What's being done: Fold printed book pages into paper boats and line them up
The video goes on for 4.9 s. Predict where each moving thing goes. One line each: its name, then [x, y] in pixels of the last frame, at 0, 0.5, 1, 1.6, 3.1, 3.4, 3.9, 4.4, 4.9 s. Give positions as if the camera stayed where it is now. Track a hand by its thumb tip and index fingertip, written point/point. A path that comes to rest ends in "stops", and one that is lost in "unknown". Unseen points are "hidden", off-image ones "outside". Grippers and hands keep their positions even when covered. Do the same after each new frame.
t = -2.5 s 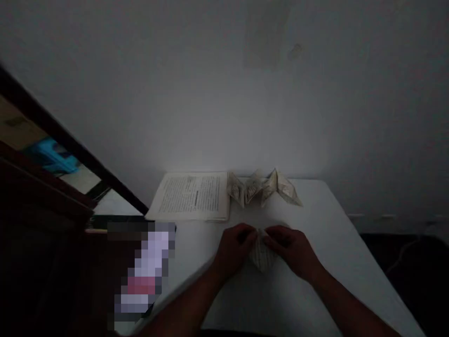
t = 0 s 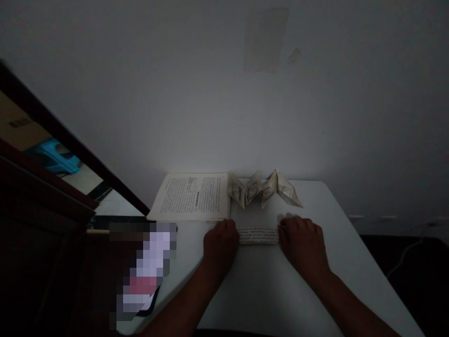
folded printed paper boat: [259, 236] [260, 240] [264, 232] [261, 227] [265, 234] [264, 235] stops
left hand: [230, 230]/[232, 233] [245, 242]/[258, 237] [254, 239]/[255, 239] [265, 232]/[265, 231] [263, 230]/[253, 239] stops
right hand: [284, 228]/[283, 225] [281, 240]/[273, 239] [275, 233]/[274, 236] [265, 233]/[265, 236] [267, 232]/[271, 236] [267, 232]/[270, 238] [268, 232]/[270, 240] [267, 232]/[273, 241] [267, 234]/[276, 243]

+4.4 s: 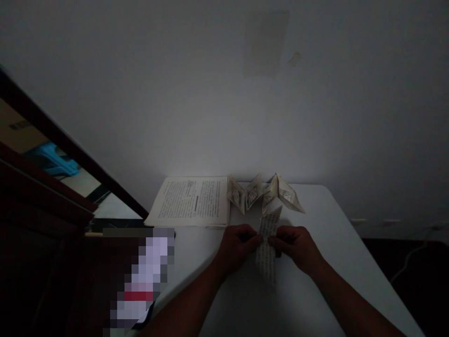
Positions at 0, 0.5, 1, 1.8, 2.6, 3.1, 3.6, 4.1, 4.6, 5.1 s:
folded printed paper boat: [267, 245] [267, 246] [265, 247] [265, 254] [263, 254] [263, 252] [267, 247] [268, 244] [270, 241] [272, 236]
left hand: [262, 239]/[256, 247] [264, 240]/[257, 246] [264, 241]/[249, 249] [263, 235]/[253, 248] [257, 228]/[254, 242] [258, 231]/[256, 242] [264, 236]/[255, 249] [266, 238]/[253, 251] [269, 244]/[251, 254] [272, 247]/[275, 255]
right hand: [269, 240]/[274, 249] [269, 242]/[277, 251] [267, 242]/[274, 253] [266, 247]/[275, 255] [264, 251]/[273, 257] [265, 246]/[273, 254] [268, 240]/[274, 249] [270, 240]/[273, 247] [272, 237]/[275, 242] [276, 232]/[279, 241]

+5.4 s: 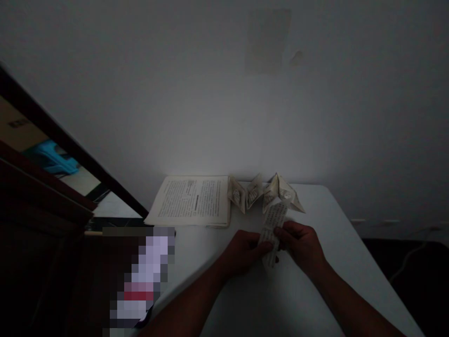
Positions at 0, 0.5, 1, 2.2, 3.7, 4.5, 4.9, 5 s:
folded printed paper boat: [272, 231] [273, 235] [274, 238] [278, 232] [273, 234] [270, 238] [268, 239] [267, 242]
left hand: [274, 245]/[280, 253] [279, 260]/[278, 259] [281, 264]/[278, 262] [284, 267]/[283, 275] [274, 246]/[271, 259] [269, 240]/[266, 257] [264, 235]/[267, 247] [263, 235]/[265, 249]
right hand: [275, 231]/[278, 240] [276, 232]/[283, 243] [275, 232]/[281, 242] [281, 226]/[284, 234] [277, 230]/[281, 239] [274, 235]/[277, 243] [272, 237]/[274, 244] [270, 238]/[273, 245]

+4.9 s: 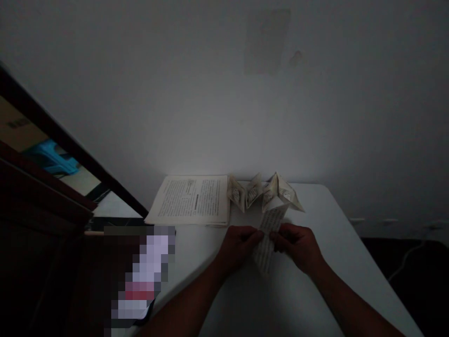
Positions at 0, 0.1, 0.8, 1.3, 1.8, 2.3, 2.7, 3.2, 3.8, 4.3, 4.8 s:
folded printed paper boat: [267, 238] [267, 241] [266, 246] [268, 249] [269, 253] [267, 257] [266, 262] [269, 271] [263, 275] [263, 266] [264, 258]
left hand: [264, 234]/[267, 246] [262, 234]/[264, 248] [263, 239]/[249, 251] [266, 239]/[249, 250] [265, 237]/[256, 250] [263, 235]/[258, 243] [263, 236]/[258, 243] [266, 239]/[262, 247] [262, 241]/[259, 245] [264, 236]/[261, 246] [263, 235]/[261, 241]
right hand: [271, 236]/[273, 243] [270, 238]/[272, 244] [268, 241]/[271, 247] [270, 239]/[272, 245] [268, 241]/[272, 246] [268, 240]/[273, 248] [269, 237]/[272, 244] [269, 235]/[269, 233] [269, 236]/[266, 234] [271, 235]/[272, 238] [267, 238]/[270, 244]

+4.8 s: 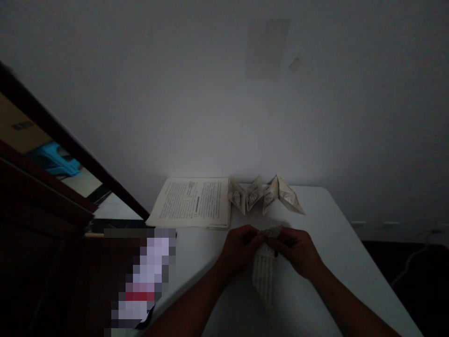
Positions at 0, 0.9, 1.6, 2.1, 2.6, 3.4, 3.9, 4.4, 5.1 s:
folded printed paper boat: [265, 260] [267, 245] [271, 228] [268, 221] [283, 247] [268, 249] [267, 253] [266, 261] [267, 275]
left hand: [264, 237]/[262, 243] [265, 236]/[262, 242] [266, 237]/[263, 233] [271, 248]/[264, 228] [270, 270]/[281, 253] [267, 243]/[258, 252] [265, 239]/[258, 240] [267, 241]/[260, 238] [265, 236]/[256, 237]
right hand: [268, 240]/[271, 246] [268, 242]/[268, 243] [269, 245]/[264, 234] [278, 242]/[267, 231] [287, 248]/[277, 232] [271, 247]/[271, 245] [269, 242]/[276, 249] [269, 242]/[268, 244] [267, 241]/[264, 241]

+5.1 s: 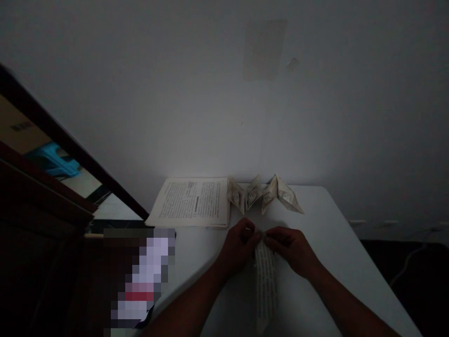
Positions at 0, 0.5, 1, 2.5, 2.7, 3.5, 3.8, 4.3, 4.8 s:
folded printed paper boat: [265, 274] [264, 273] [268, 248] [254, 237] [250, 229] [265, 243] [272, 238] [260, 233] [262, 239]
left hand: [263, 236]/[254, 237] [258, 231]/[256, 230] [264, 236]/[260, 241] [259, 238]/[263, 230] [255, 233]/[256, 235] [259, 235]/[260, 240] [262, 234]/[271, 237] [259, 227]/[268, 219] [255, 226]/[268, 225]
right hand: [265, 240]/[263, 240] [265, 242]/[264, 241] [268, 240]/[270, 243] [266, 254]/[259, 259] [265, 243]/[260, 229] [269, 235]/[269, 243] [266, 238]/[262, 234] [269, 235]/[269, 226] [270, 241]/[262, 236]

